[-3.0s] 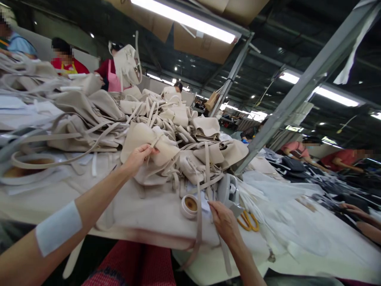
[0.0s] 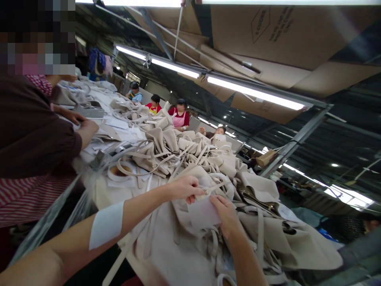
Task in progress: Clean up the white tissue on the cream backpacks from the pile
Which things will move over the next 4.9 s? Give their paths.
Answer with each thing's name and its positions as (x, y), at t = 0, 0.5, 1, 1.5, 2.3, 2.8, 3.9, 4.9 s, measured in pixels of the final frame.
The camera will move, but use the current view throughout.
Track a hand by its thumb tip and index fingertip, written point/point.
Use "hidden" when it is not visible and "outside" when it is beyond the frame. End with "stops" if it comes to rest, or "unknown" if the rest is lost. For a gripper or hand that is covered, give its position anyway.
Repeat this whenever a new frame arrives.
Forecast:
cream backpack: (195, 195) (191, 193) (191, 191) (191, 189) (197, 187) (195, 189) (194, 187) (189, 188)
white tissue sheet: hidden (205, 210) (208, 212) (208, 207) (213, 222) (219, 219) (213, 215) (199, 213)
left hand: (206, 193)/(197, 191) (206, 196)/(195, 197) (194, 182)/(191, 192) (209, 206)/(208, 199) (216, 205)/(213, 206) (218, 206)/(216, 202) (220, 195)/(221, 204) (199, 196)/(200, 196)

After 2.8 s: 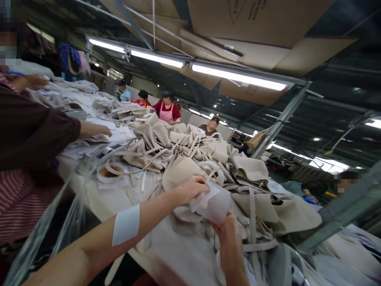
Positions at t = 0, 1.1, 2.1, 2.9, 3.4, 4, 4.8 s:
cream backpack: (186, 179) (185, 177) (180, 179) (182, 178) (195, 187) (192, 186) (184, 180)
white tissue sheet: (211, 203) (206, 200) (192, 201) (193, 199) (193, 200) (193, 198) (196, 198)
left hand: (210, 192)/(208, 189) (211, 181)/(212, 189) (190, 185)/(191, 185) (199, 188)/(197, 190) (202, 190)/(199, 188) (202, 189)/(199, 189) (196, 191)/(202, 195)

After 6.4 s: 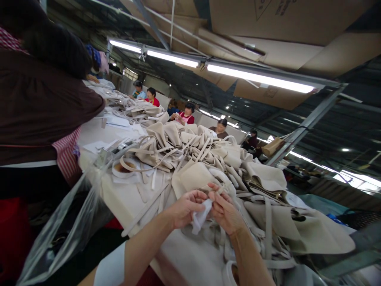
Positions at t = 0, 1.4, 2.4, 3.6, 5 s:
cream backpack: (196, 183) (198, 197) (198, 181) hidden hidden
cream backpack: (265, 220) (265, 220) hidden (253, 221) (174, 224)
white tissue sheet: (201, 215) (190, 211) hidden hidden hidden
left hand: (209, 209)/(205, 198) (190, 197)/(184, 200) (153, 189)/(153, 189) (174, 204)/(175, 203) (142, 170)/(145, 168)
right hand: (213, 193)/(210, 185) (213, 204)/(220, 191) (210, 145)/(210, 143) (241, 219)/(241, 217) (202, 179)/(199, 185)

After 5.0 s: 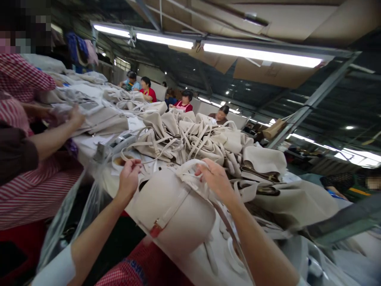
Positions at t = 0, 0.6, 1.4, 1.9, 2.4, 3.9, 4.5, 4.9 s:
cream backpack: (174, 208) (181, 203) (180, 203) (178, 198) (183, 199) stops
left hand: (140, 161)/(143, 158) (182, 193)/(182, 194) (185, 219)/(181, 215) (182, 201)/(181, 203) (157, 253)/(169, 252) (158, 273)/(154, 269) (162, 282)/(159, 266) (160, 264)/(154, 259)
right hand: (200, 165)/(198, 171) (226, 207)/(220, 207) (198, 258)/(191, 274) (176, 214)/(172, 220) (149, 280)/(147, 278) (162, 276)/(164, 259) (161, 271)/(161, 264) (157, 274)/(160, 267)

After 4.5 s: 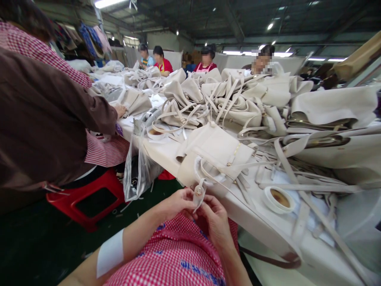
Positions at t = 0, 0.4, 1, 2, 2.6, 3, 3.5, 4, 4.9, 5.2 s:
cream backpack: (211, 156) (211, 156) (211, 155) (212, 155) (217, 153) (220, 149) (220, 151) (219, 152) (220, 151) (217, 148)
white tissue sheet: hidden hidden hidden hidden (304, 202) (302, 196) (295, 195) (286, 195) (234, 204) (223, 201)
left hand: (201, 207)/(197, 200) (198, 197)/(192, 195) (199, 186)/(199, 191) (214, 185)/(207, 185) (224, 166)/(218, 175) (236, 157)/(234, 162) (233, 173)/(230, 174) (228, 177)/(224, 180) (225, 187)/(223, 191) (219, 185)/(216, 181)
right hand: (199, 201)/(199, 198) (196, 203)/(198, 201) (188, 214)/(187, 215) (187, 212)/(187, 215) (310, 219)/(299, 213) (294, 202)/(285, 198) (304, 195)/(301, 200) (325, 202)/(308, 193) (239, 200)/(235, 196) (225, 194)/(219, 190)

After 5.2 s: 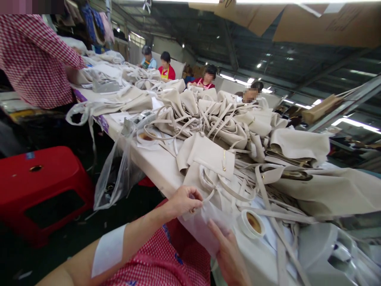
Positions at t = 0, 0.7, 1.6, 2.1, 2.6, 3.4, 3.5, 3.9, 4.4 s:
white tissue sheet: (205, 225) (201, 216) (198, 228) (199, 226) (200, 224) (223, 230) (222, 229) (203, 227) (199, 222)
left hand: (203, 206)/(201, 201) (193, 196)/(191, 193) (196, 214)/(194, 211) unknown
right hand: (209, 217)/(203, 211) (207, 195)/(207, 199) (204, 205)/(202, 203) unknown

